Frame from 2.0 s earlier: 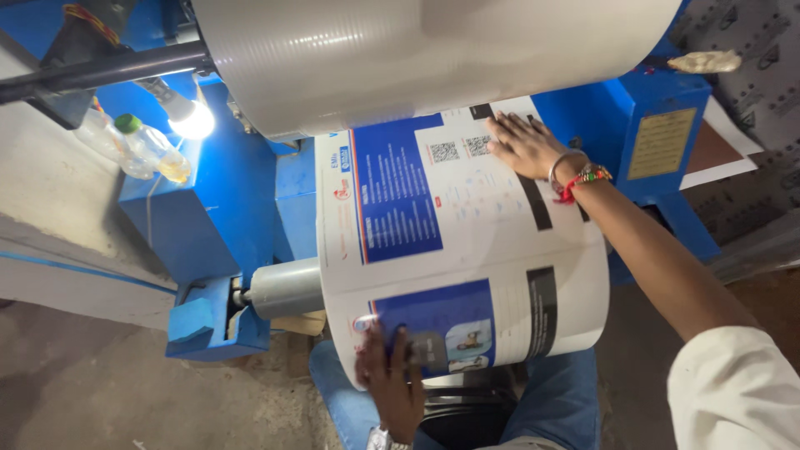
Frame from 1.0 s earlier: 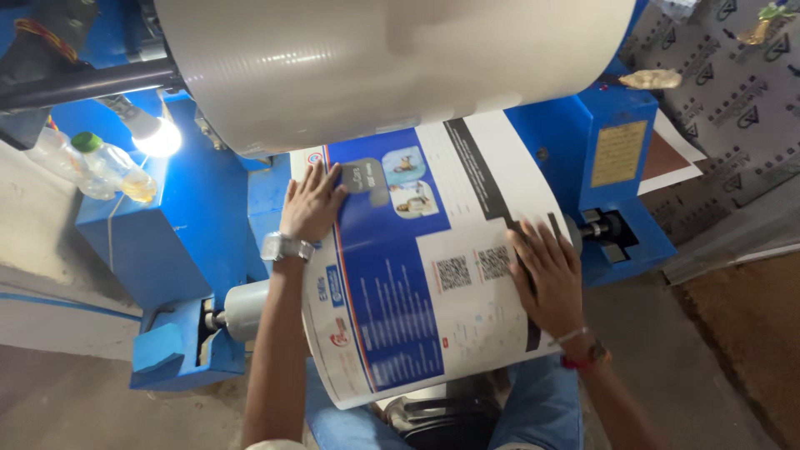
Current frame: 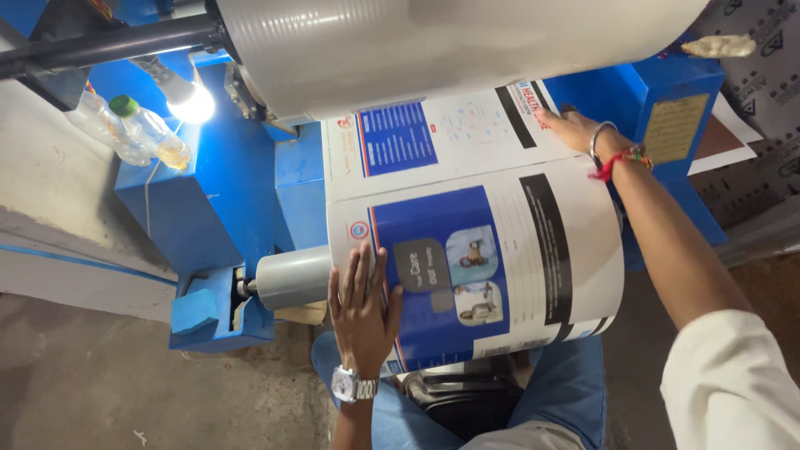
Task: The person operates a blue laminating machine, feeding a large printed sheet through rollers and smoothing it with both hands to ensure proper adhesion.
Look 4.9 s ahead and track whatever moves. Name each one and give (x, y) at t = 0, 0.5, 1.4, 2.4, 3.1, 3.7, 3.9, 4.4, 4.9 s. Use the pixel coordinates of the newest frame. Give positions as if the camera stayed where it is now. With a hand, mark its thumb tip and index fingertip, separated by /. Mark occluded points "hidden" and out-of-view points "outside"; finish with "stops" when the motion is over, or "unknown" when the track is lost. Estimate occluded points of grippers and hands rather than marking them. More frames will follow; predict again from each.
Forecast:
left hand: (397, 288)/(380, 253) (471, 263)/(452, 227) (389, 205)/(381, 178) (414, 341)/(401, 318) (378, 191)/(379, 169) (385, 269)/(377, 235) (391, 298)/(381, 266) (446, 339)/(430, 306) (405, 164)/(401, 140)
right hand: (541, 111)/(562, 96) (567, 152)/(571, 129) (527, 253)/(543, 205) (502, 153)/(497, 127) (538, 237)/(539, 200) (437, 298)/(411, 240) (408, 229)/(390, 177) (508, 133)/(516, 103) (525, 187)/(530, 150)

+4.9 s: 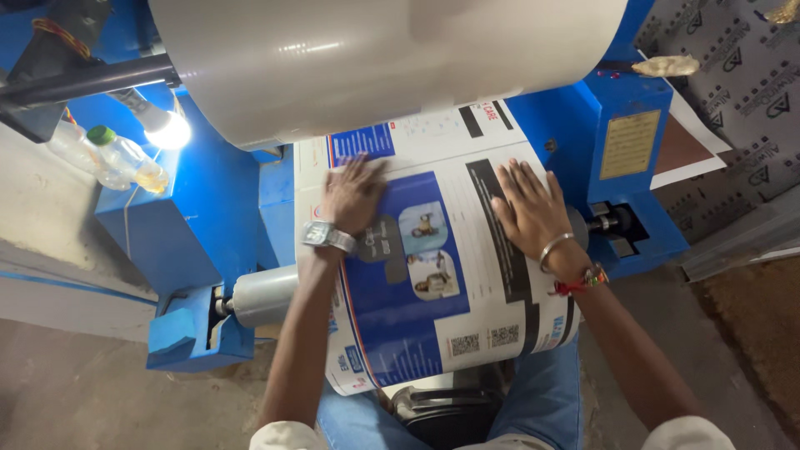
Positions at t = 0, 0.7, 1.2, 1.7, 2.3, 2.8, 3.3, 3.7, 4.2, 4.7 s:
left hand: (383, 182)/(380, 158) (359, 247)/(347, 217) (374, 316)/(361, 286) (416, 305)/(414, 272) (338, 177)/(336, 156) (335, 232)/(329, 204) (348, 298)/(340, 267) (362, 352)/(352, 325) (460, 282)/(461, 242) (335, 190)/(323, 168)
right hand: (498, 201)/(502, 165) (412, 314)/(393, 266) (454, 151)/(459, 123) (512, 181)/(517, 152) (539, 264)/(549, 228) (546, 271)/(552, 286) (389, 223)/(389, 187) (501, 162)/(506, 133) (525, 218)/(532, 179) (542, 290)/(557, 254)

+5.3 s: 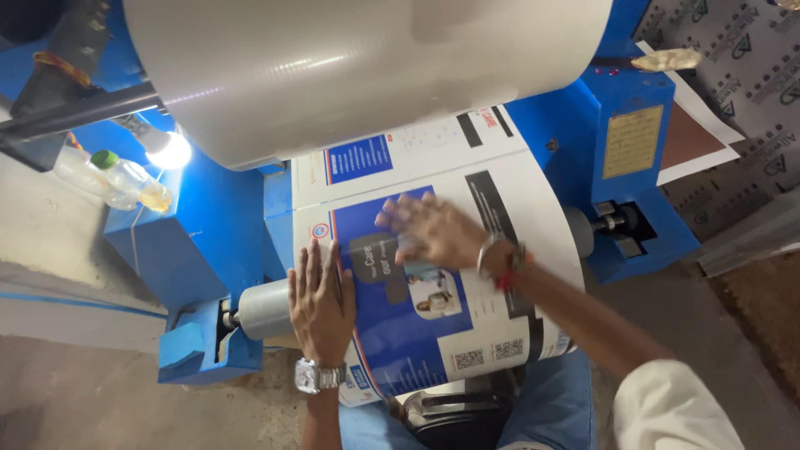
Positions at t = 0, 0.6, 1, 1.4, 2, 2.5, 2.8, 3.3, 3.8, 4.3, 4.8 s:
left hand: (346, 272)/(333, 242) (372, 323)/(354, 295) (367, 220)/(362, 198) (336, 212)/(329, 187) (449, 200)/(457, 174) (398, 233)/(388, 204) (406, 273)/(397, 241) (470, 322)/(464, 281) (419, 201)/(423, 178) (351, 250)/(347, 219) (356, 318)/(359, 288)
right hand: (400, 258)/(384, 218) (493, 188)/(496, 155) (504, 235)/(506, 195) (515, 291)/(526, 254) (534, 348)/(551, 324) (452, 274)/(446, 232) (456, 163)/(468, 140) (540, 171)/(550, 138) (570, 231)/(583, 194) (503, 330)/(495, 291) (419, 189)/(408, 161)

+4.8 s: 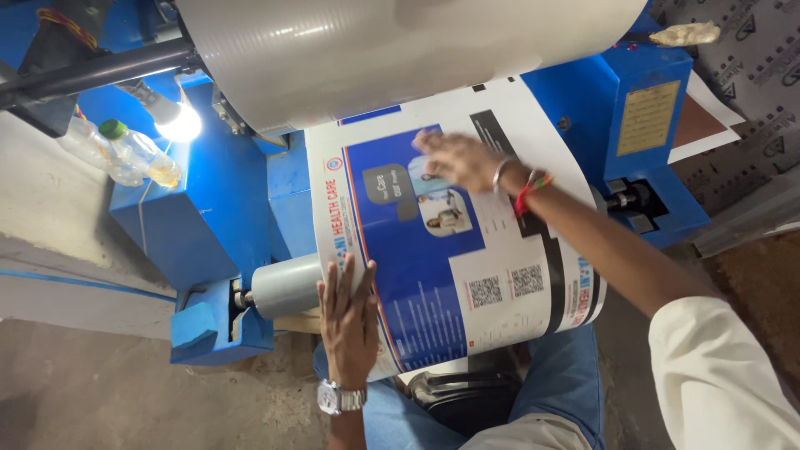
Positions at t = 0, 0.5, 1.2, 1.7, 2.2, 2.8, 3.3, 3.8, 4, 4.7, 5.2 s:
left hand: (369, 296)/(372, 267) (417, 302)/(422, 273) (381, 185)/(372, 160) (397, 246)/(387, 214) (419, 318)/(405, 282) (445, 221)/(450, 192) (357, 180)/(349, 157) (390, 246)/(373, 212) (410, 197)/(399, 167) (391, 234)/(377, 206) (426, 186)/(413, 158)
right hand: (428, 168)/(416, 140) (534, 153)/(536, 125) (571, 243)/(585, 206) (453, 275)/(445, 226) (493, 128)/(501, 100) (535, 182)/(550, 142) (552, 253)/(575, 207) (404, 239)/(389, 200) (413, 193)/(404, 161) (540, 200)/(545, 162) (430, 182)/(424, 155)

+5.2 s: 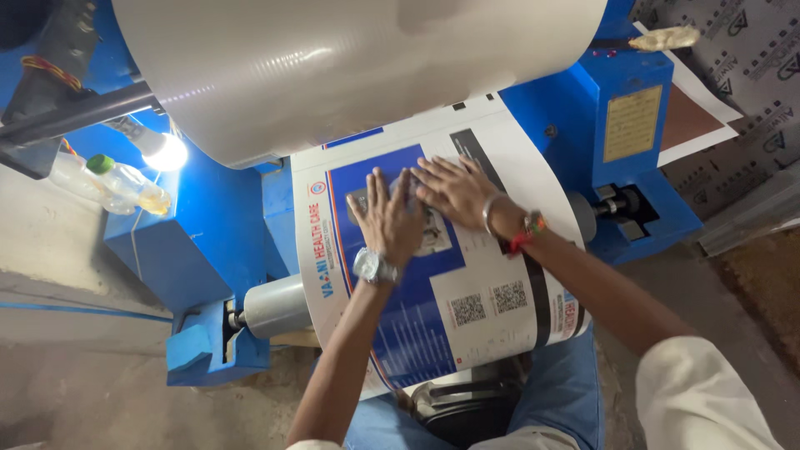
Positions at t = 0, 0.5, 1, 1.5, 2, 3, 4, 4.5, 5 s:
left hand: (416, 198)/(403, 171) (338, 194)/(328, 172) (358, 262)/(339, 232) (412, 203)/(399, 177) (362, 183)/(345, 161) (419, 281)/(404, 244) (355, 217)/(350, 193) (440, 226)/(424, 190) (341, 182)/(334, 162)
right hand: (420, 195)/(414, 168) (492, 150)/(505, 119) (528, 209)/(531, 175) (422, 228)/(414, 188) (495, 135)/(499, 111) (501, 272)/(498, 224) (531, 180)/(526, 141) (449, 239)/(435, 196) (511, 134)/(509, 109)

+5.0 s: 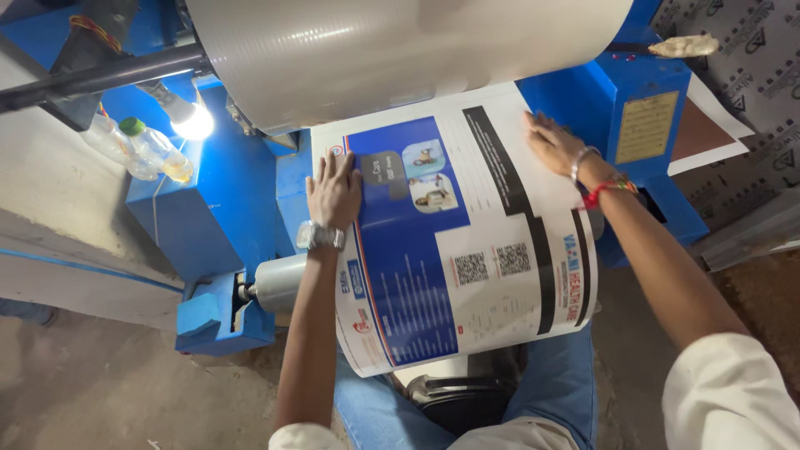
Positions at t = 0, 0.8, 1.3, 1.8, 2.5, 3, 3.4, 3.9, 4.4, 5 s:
left hand: (355, 169)/(349, 149) (468, 212)/(461, 170) (437, 151)/(431, 126) (375, 162)/(353, 139) (424, 212)/(409, 174) (355, 155)/(346, 137) (363, 199)/(350, 177) (408, 269)/(385, 234) (372, 164)/(365, 147) (372, 254)/(356, 225)
right hand: (525, 134)/(525, 110) (475, 227)/(474, 180) (436, 162)/(430, 139) (555, 143)/(550, 140) (435, 228)/(418, 180) (491, 129)/(493, 100) (521, 169)/(526, 139) (495, 268)/(485, 225) (464, 162)/(471, 134) (553, 219)/(564, 183)

